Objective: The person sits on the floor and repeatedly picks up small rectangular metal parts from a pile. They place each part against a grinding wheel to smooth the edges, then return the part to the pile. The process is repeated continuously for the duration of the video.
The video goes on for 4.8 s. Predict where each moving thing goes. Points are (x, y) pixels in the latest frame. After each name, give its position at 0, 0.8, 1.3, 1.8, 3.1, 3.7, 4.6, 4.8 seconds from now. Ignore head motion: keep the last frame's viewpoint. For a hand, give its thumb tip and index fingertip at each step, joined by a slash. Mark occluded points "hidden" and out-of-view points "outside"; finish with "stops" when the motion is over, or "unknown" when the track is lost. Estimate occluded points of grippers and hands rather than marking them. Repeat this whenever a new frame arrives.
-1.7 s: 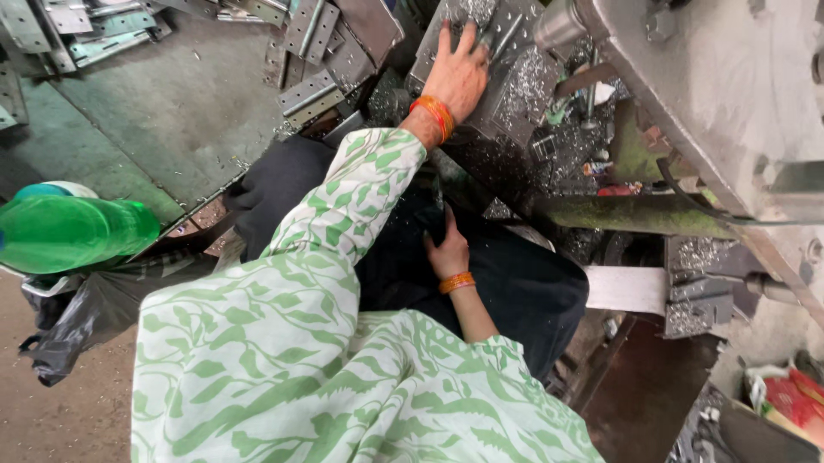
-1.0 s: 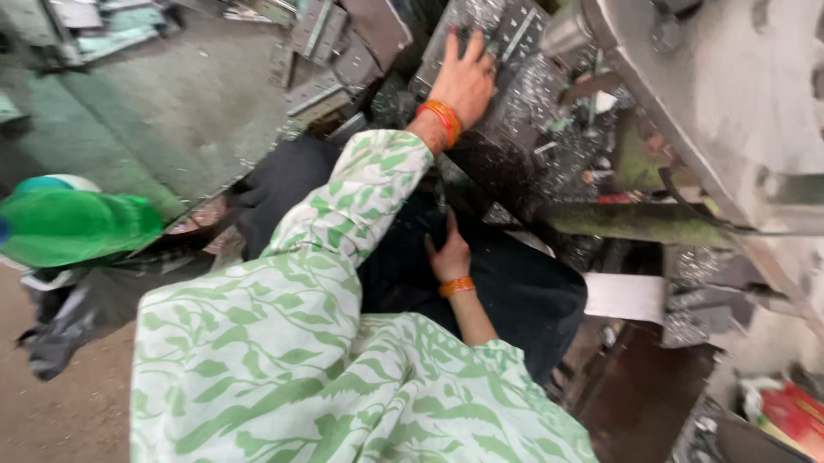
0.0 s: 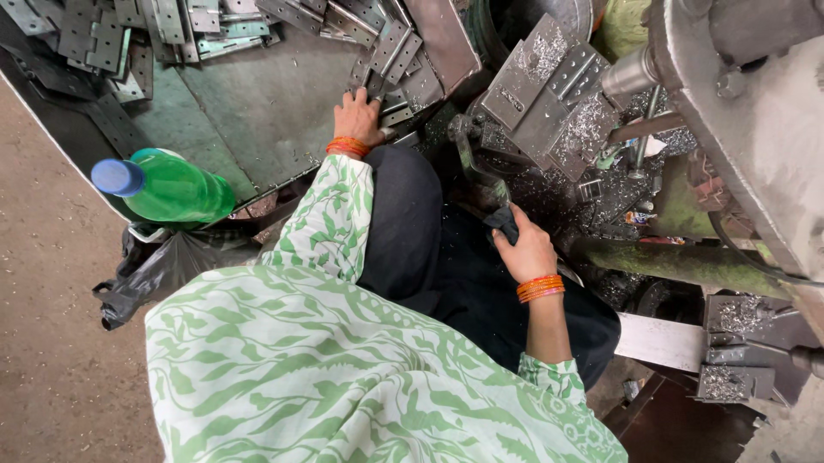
bent metal lever with cloth-wrapped grip: (502, 220) (508, 223) (507, 222) (507, 218) (501, 213) (502, 210) (523, 219) (538, 195)
steel hinge with holes: (391, 111) (381, 114) (444, 56) (592, 126) (578, 100) (579, 113) (569, 119) (571, 116)
left hand: (378, 128)/(373, 107) (358, 123)/(354, 96) (376, 71)/(393, 30) (517, 138)/(517, 122) (522, 141)/(520, 132) (518, 138)/(517, 131) (507, 153)/(507, 143) (509, 152)/(509, 140)
right hand: (495, 232)/(512, 202) (498, 235)/(517, 204) (499, 234)/(519, 205) (495, 230)/(515, 202) (491, 222)/(516, 191) (490, 224)/(515, 192) (536, 163)/(517, 163) (540, 159)/(519, 155)

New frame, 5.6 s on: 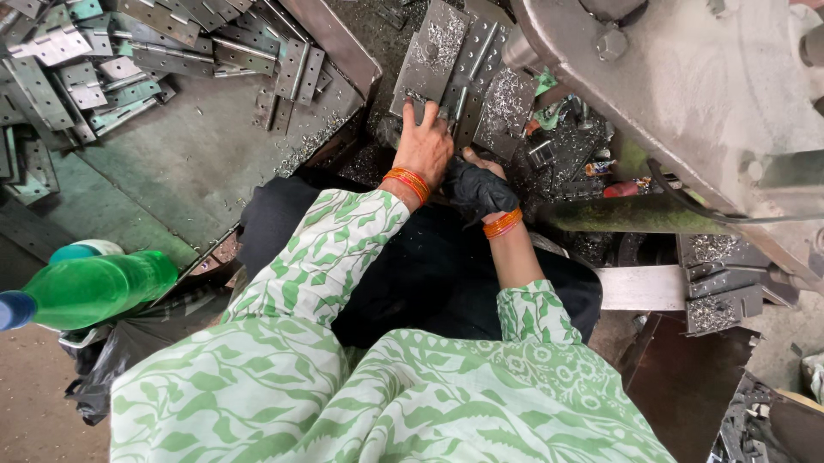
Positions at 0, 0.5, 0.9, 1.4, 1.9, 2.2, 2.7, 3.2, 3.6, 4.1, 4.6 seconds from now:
bent metal lever with cloth-wrapped grip: (479, 190) (483, 173) (469, 176) (454, 238) (458, 222) (439, 248) (454, 234) (457, 222) (437, 250) (431, 247) (449, 228)
steel hinge with holes: (483, 50) (483, 50) (483, 50) (483, 42) (478, 45) (475, 46) (479, 40) (480, 35) (492, 29) hidden hidden
steel hinge with holes: (461, 108) (463, 103) (458, 97) (462, 89) (461, 91) (459, 91) (464, 84) (462, 79) (474, 74) (474, 63) (468, 59)
left hand: (439, 152)/(436, 138) (440, 142)/(438, 128) (440, 139)/(437, 125) (445, 131)/(441, 117) (442, 132)/(438, 117) (443, 131)/(440, 116) (445, 126)/(442, 114) (445, 119)/(443, 108) (446, 111)/(446, 99) (448, 99)/(446, 91) (444, 104)/(444, 91)
right hand: (467, 148)/(453, 149) (520, 164)/(501, 163) (473, 175)/(486, 146) (443, 256)/(466, 231) (454, 240)/(476, 217) (435, 271)/(458, 241) (445, 261)/(469, 232) (452, 247)/(472, 218) (431, 278)/(450, 239) (430, 276)/(450, 233) (445, 252)/(462, 209)

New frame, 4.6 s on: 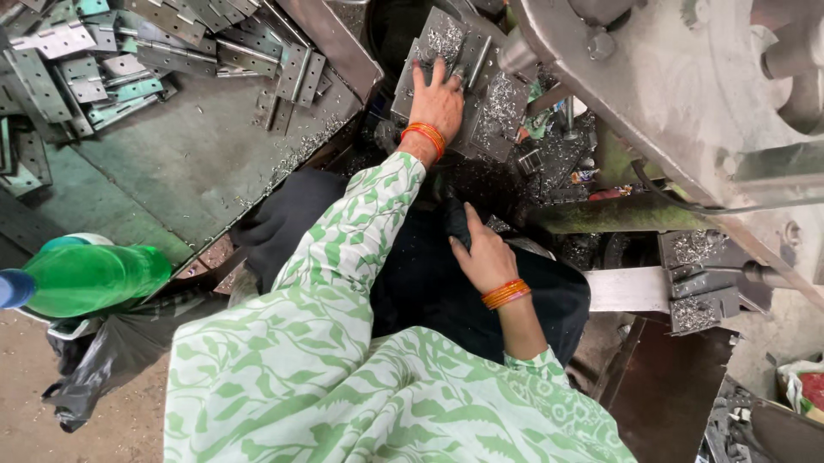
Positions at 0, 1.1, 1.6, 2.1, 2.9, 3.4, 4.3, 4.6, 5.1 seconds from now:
bent metal lever with cloth-wrapped grip: (456, 221) (440, 242) (431, 242) (464, 222) (495, 210) (493, 182) (493, 182) (480, 179) (465, 193)
steel hinge with holes: (478, 62) (479, 50) (488, 56) (479, 62) (472, 116) (497, 112) (469, 99) (467, 104) (465, 97)
left hand: (454, 103)/(453, 91) (457, 99)/(457, 81) (458, 102)/(456, 86) (458, 106)/(457, 95) (453, 140)/(454, 126) (460, 107)/(469, 97) (452, 140)/(451, 120) stops
right hand: (452, 244)/(470, 202) (436, 267)/(455, 220) (427, 269)/(449, 225) (452, 243)/(468, 200) (464, 223)/(475, 194) (513, 143)/(517, 134) (478, 150)/(472, 132) (467, 189)/(478, 154) (449, 209)/(470, 198)

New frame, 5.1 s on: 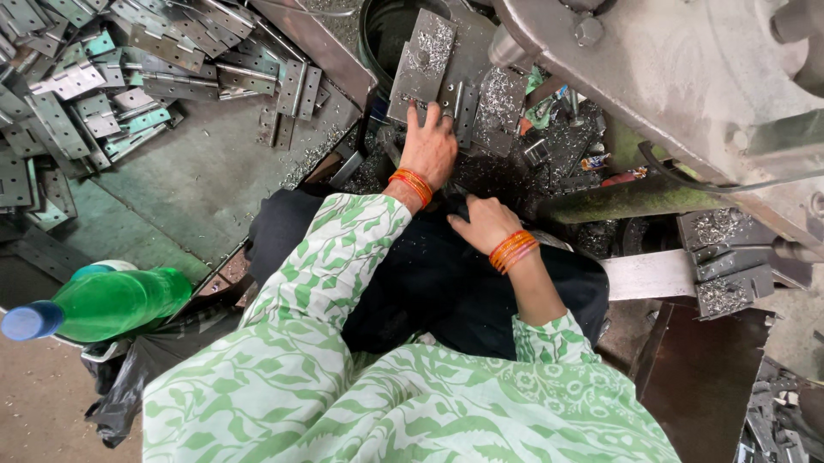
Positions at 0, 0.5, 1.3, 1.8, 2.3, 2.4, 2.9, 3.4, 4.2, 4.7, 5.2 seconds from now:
bent metal lever with cloth-wrapped grip: (457, 210) (447, 228) (430, 252) (424, 257) (437, 234) (426, 248) (438, 238) (435, 248) (428, 232) (439, 238) (463, 230)
steel hinge with holes: (457, 107) (457, 93) (465, 87) (465, 69) (466, 63) (465, 61) (467, 64) (468, 57) stops
steel hinge with holes: (274, 129) (274, 129) (274, 129) (274, 129) (274, 129) (274, 129) (274, 129) (274, 129) (268, 131) (226, 192) (397, 96)
left hand: (448, 150)/(444, 135) (444, 137)/(440, 126) (443, 121)/(442, 108) (442, 115)/(443, 101) (443, 116)/(443, 99) (443, 116)/(442, 99) (444, 118)/(445, 101) (391, 87)/(386, 60) (265, 142)/(259, 125) (226, 197)/(193, 175) (373, 104)/(370, 57)
right hand: (451, 219)/(471, 206) (438, 243)/(459, 223) (428, 266)/(447, 227) (426, 268)/(444, 230) (437, 247)/(454, 210) (430, 256)/(446, 218) (439, 248)/(455, 211) (434, 254)/(452, 218) (440, 239)/(457, 197) (440, 236)/(458, 195) (446, 234)/(465, 196)

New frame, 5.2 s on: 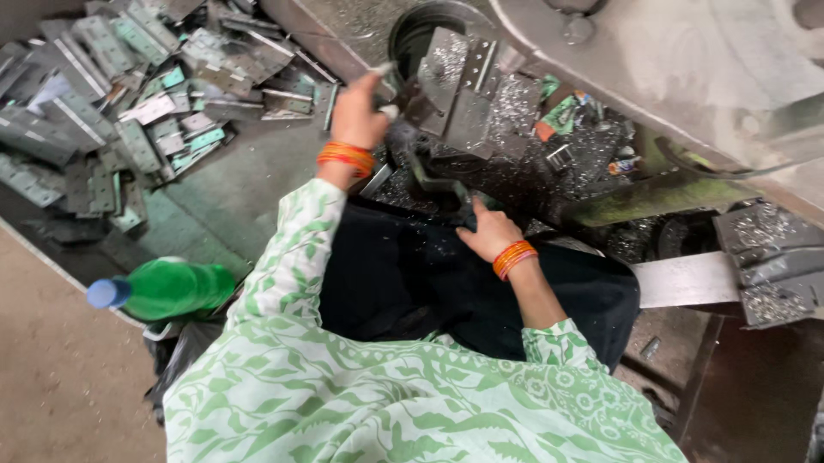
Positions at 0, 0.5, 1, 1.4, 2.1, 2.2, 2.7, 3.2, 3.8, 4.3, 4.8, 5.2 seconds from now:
bent metal lever with cloth-wrapped grip: (467, 216) (459, 212) (446, 246) (463, 224) (464, 217) (460, 230) (463, 222) (458, 239) (447, 243) (467, 219) (471, 214) (483, 238)
steel hinge with holes: (483, 67) (483, 67) (474, 57) (479, 52) (484, 50) (484, 45) (486, 37) hidden hidden hidden hidden hidden
steel hinge with holes: (409, 103) (456, 113) (453, 106) (457, 101) (464, 96) (464, 92) (467, 77) (470, 75) (464, 63) (464, 121) (459, 135) (490, 130)
left hand: (389, 111)/(384, 69) (450, 141)/(447, 130) (451, 137)/(447, 128) (452, 130)/(449, 126) (453, 127)/(451, 121) (454, 127)/(452, 120) (456, 117)/(455, 106) (455, 123)/(455, 111) (457, 112)/(458, 96) (449, 164)/(447, 156) (455, 151)/(457, 136) (471, 117)/(475, 106)
right hand: (459, 231)/(478, 195) (451, 230)/(468, 192) (440, 258)/(457, 219) (454, 240)/(470, 206) (456, 232)/(470, 199) (454, 247)/(469, 207) (454, 241)/(468, 204) (449, 252)/(467, 211) (445, 261)/(461, 219) (459, 232)/(475, 197) (462, 219)/(478, 190) (506, 161)/(518, 150)

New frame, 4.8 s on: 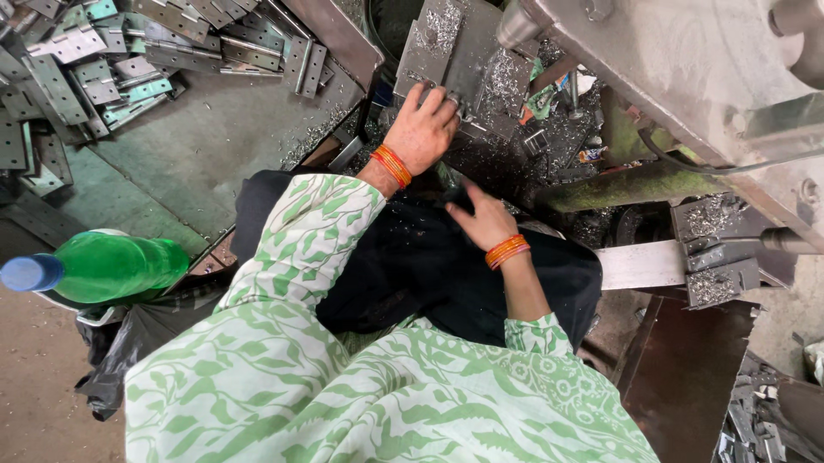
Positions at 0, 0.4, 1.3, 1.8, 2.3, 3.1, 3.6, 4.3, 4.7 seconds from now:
bent metal lever with cloth-wrapped grip: (458, 198) (469, 224) (446, 214) (447, 209) (444, 211) (444, 209) (436, 224) (432, 231) (438, 199)
steel hinge with holes: (460, 113) (491, 110) (457, 76) (460, 63) (462, 63) (460, 50) (468, 46) (462, 40) (462, 40)
steel hinge with holes: (304, 66) (304, 66) (304, 66) (304, 66) (304, 66) (304, 66) (304, 66) (304, 66) (280, 55)
left hand: (449, 130)/(452, 113) (470, 93)/(475, 82) (442, 117)/(438, 108) (442, 108)/(439, 101) (442, 103)/(438, 96) (443, 91)/(441, 80) (448, 98)/(447, 85) (428, 75)/(431, 49) (308, 72)/(284, 46)
right hand: (448, 204)/(466, 172) (499, 144)/(512, 133) (439, 230)/(458, 187) (440, 228)/(456, 189) (435, 225)/(454, 185) (438, 222)/(452, 187) (431, 241)/(448, 195) (424, 241)/(441, 197) (433, 214)/(446, 178)

